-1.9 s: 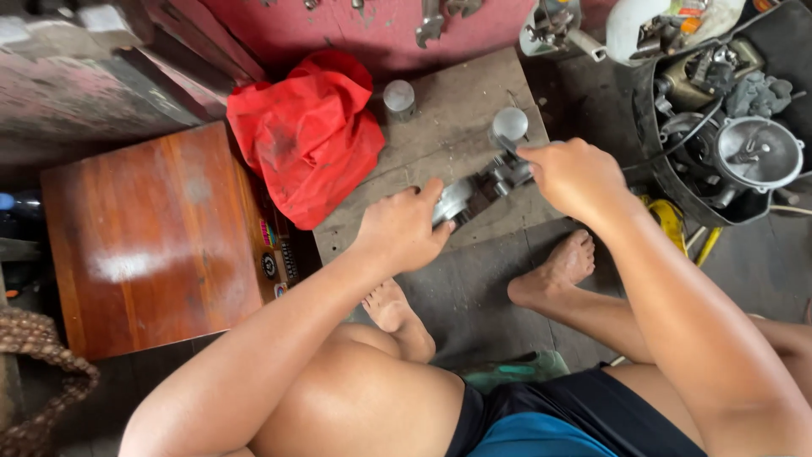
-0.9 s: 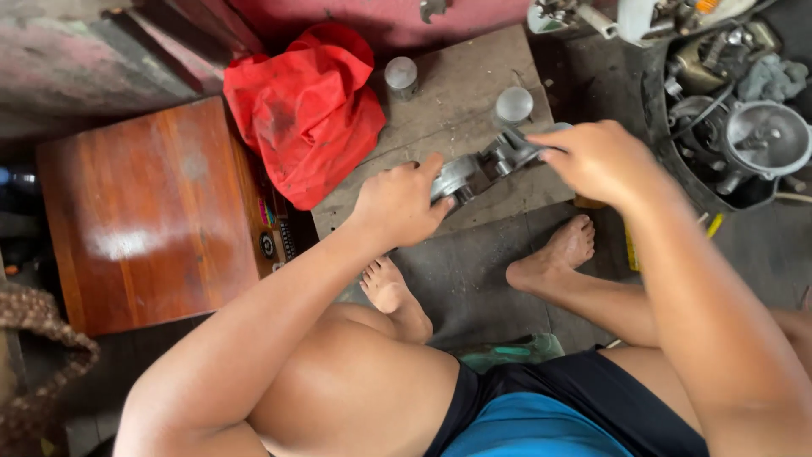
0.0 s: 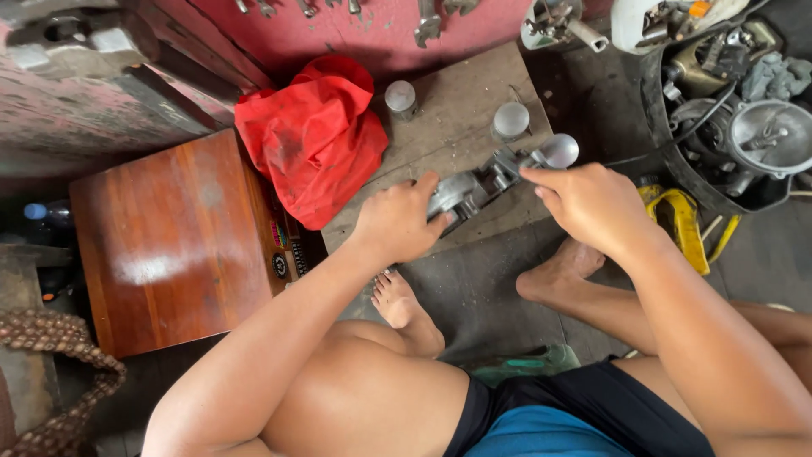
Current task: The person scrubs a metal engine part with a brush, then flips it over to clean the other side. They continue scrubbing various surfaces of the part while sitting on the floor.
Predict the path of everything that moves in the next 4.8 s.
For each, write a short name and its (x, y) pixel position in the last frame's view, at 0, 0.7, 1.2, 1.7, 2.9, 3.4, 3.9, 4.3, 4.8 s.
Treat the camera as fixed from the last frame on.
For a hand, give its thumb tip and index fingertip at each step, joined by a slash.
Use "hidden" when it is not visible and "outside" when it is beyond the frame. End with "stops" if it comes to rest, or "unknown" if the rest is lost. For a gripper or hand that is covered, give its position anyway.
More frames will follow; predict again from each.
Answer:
grey metal engine crankcase: (449, 198) (446, 197) (449, 197) (450, 202) (445, 196) (446, 201) (445, 202) (447, 188) (425, 200)
small dark-handled brush: (519, 170) (501, 166) (526, 181) (512, 172) (524, 164) (554, 154) (568, 141) (563, 144) (536, 158)
left hand: (443, 222)/(428, 198) (443, 219)/(427, 195) (444, 217)/(428, 194) (443, 219)/(428, 195) (441, 205)/(424, 178) (447, 216)/(432, 179) (448, 220)/(435, 190) (459, 236)/(462, 200) (419, 263)/(436, 232)
right hand: (543, 191)/(522, 172) (529, 186)/(509, 172) (553, 197)/(530, 179) (537, 194)/(515, 173) (552, 187)/(532, 162) (568, 178)/(554, 146) (582, 169)/(573, 145) (576, 170)/(568, 146) (548, 186)/(539, 161)

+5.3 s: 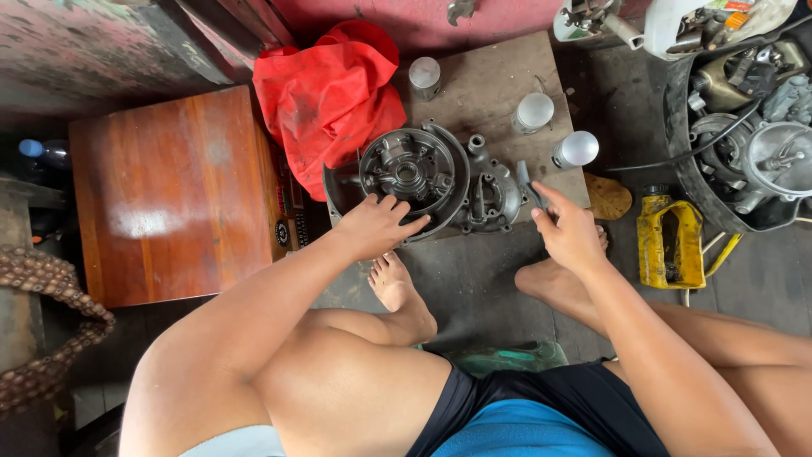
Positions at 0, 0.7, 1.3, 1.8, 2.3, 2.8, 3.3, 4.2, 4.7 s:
grey metal engine crankcase: (425, 180) (418, 157) (410, 141) stops
small dark-handled brush: (530, 190) (520, 201) (512, 194) (488, 180) (513, 171) (507, 185) (485, 179) (518, 160) (491, 158)
left hand: (397, 241)/(423, 219) (386, 202)/(412, 198) (380, 200)/(408, 181) (394, 216)/(391, 167) (400, 216)/(386, 173) (416, 203)/(439, 167) (413, 205)/(440, 167) (423, 205)/(441, 164) (419, 209)/(436, 141)
right hand: (540, 212)/(535, 185) (522, 221)/(521, 197) (516, 215)/(513, 191) (498, 198)/(494, 179) (512, 200)/(509, 173) (510, 202)/(505, 179) (499, 202)/(489, 193) (518, 188)/(513, 162) (499, 180)/(489, 162)

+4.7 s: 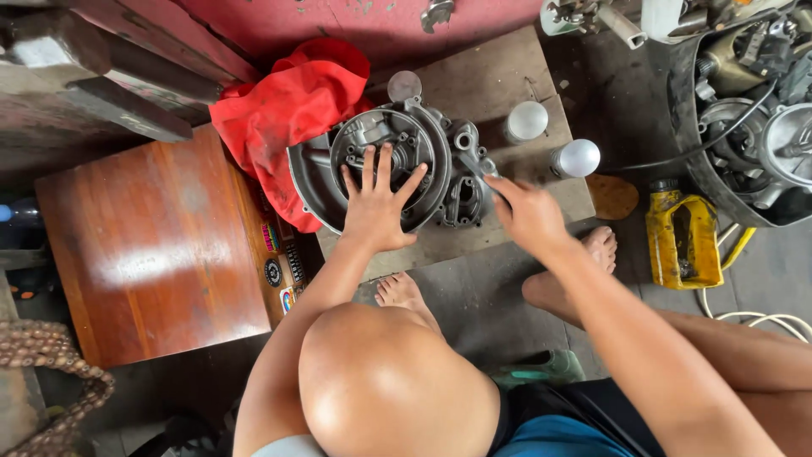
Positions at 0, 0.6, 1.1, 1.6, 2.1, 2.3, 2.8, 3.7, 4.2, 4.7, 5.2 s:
grey metal engine crankcase: (391, 170) (394, 169) (389, 167) (392, 168) (394, 168) (390, 168) (390, 168) (403, 182) stops
small dark-handled brush: (483, 178) (496, 174) (478, 169) (488, 175) (505, 185) (494, 177) (489, 176) (512, 199) (503, 195) (492, 186) (497, 182)
left hand: (412, 238)/(422, 165) (412, 235)/(421, 165) (414, 236)/(421, 165) (415, 234)/(422, 164) (414, 234)/(422, 164) (414, 235)/(422, 164) (414, 235)/(422, 164) (425, 246)/(426, 174) (263, 357)/(206, 355) outside/(236, 455) (283, 325)/(249, 263)
right hand: (495, 201)/(482, 182) (514, 179)/(499, 175) (492, 191)/(484, 178) (500, 190)/(488, 176) (506, 196)/(498, 181) (498, 190)/(488, 178) (504, 194)/(495, 184) (521, 219)/(512, 201) (512, 227)/(504, 199) (500, 215)/(491, 184) (506, 212)/(495, 180)

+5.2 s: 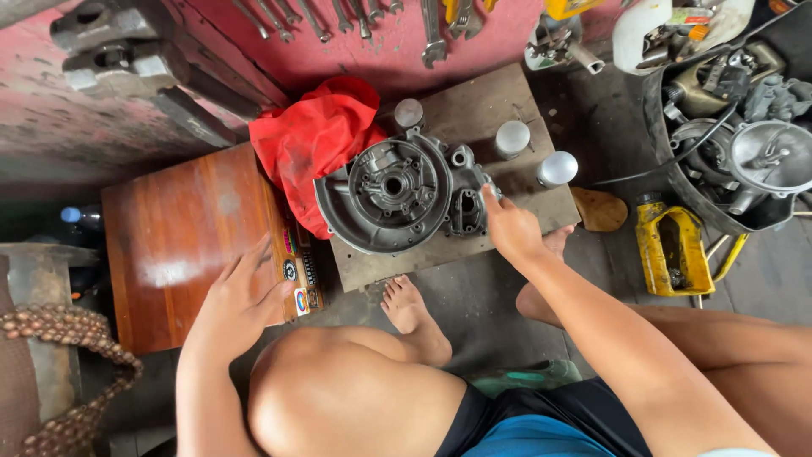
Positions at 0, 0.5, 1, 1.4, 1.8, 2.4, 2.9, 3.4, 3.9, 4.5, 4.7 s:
small dark-handled brush: (488, 189) (494, 191) (497, 214) (496, 219) (493, 200) (488, 197) (488, 195) (493, 201) (503, 213) stops
left hand: (296, 286)/(272, 237) (412, 231)/(412, 193) (394, 216)/(395, 164) (389, 214)/(390, 164) (525, 320)/(501, 306) (590, 395)/(595, 386) (410, 208)/(410, 164) (395, 227)/(404, 163) (401, 235)/(410, 164) stops
right hand: (498, 216)/(487, 188) (497, 217)/(493, 193) (500, 232)/(495, 213) (502, 238)/(498, 218) (484, 224)/(484, 193) (489, 211)/(487, 195) (488, 210)/(484, 191) (495, 220)/(492, 201) (503, 232)/(502, 213) (499, 227)/(500, 209) (504, 232)/(505, 216)

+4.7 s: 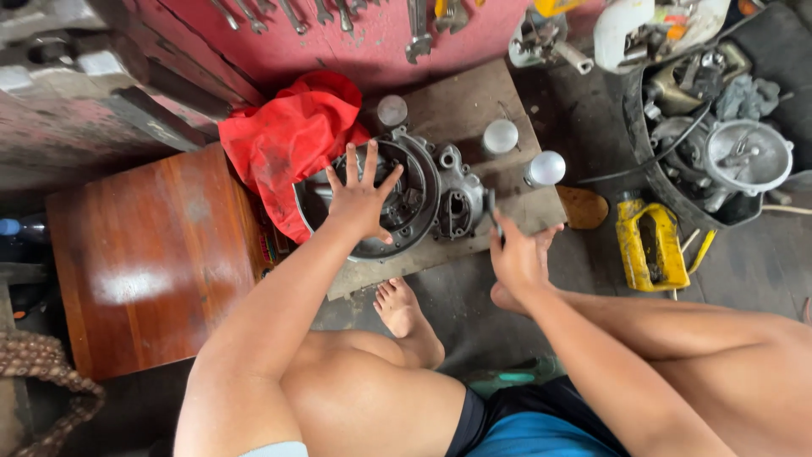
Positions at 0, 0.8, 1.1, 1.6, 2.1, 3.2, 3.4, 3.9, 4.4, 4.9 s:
grey metal engine crankcase: (392, 194) (390, 193) (391, 193) (390, 195) (394, 194) (429, 213) (426, 215) (442, 224) (441, 221) (436, 228)
small dark-handled brush: (495, 217) (504, 220) (498, 212) (496, 206) (505, 250) (536, 222) (532, 221) (543, 214) (544, 220) (534, 228)
left hand: (390, 242)/(399, 169) (392, 242)/(397, 170) (391, 243)/(397, 171) (391, 245)/(396, 171) (408, 168)/(388, 129) (399, 221)/(394, 184) (421, 239)/(412, 192) (449, 257)/(434, 213) (445, 254)/(430, 213) (439, 253)/(429, 213)
right hand: (496, 236)/(496, 219) (499, 235)/(500, 218) (500, 227)/(500, 212) (495, 219)/(493, 202) (506, 262)/(503, 247) (534, 241)/(545, 215) (533, 239)/(540, 215) (543, 237)/(541, 215) (545, 235)/(541, 214) (535, 241)/(531, 221)

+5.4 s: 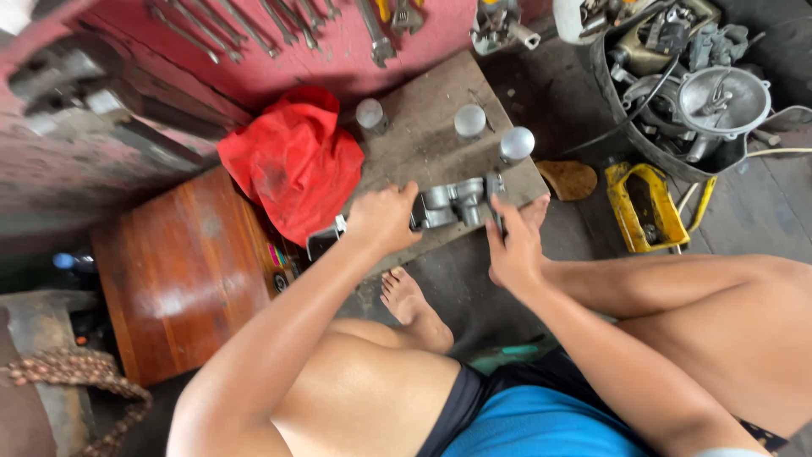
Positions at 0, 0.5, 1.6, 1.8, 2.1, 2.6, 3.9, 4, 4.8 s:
small dark-handled brush: (496, 207) (511, 226) (500, 192) (503, 209) (504, 208) (494, 213) (506, 197) (505, 198) (469, 209)
right hand: (492, 223)/(493, 203) (505, 238)/(508, 215) (501, 213)/(498, 195) (499, 221)/(498, 203) (497, 220)/(495, 201) (491, 229)/(493, 206) (509, 213)/(505, 197) (509, 214)/(506, 198) (483, 227)/(475, 213)

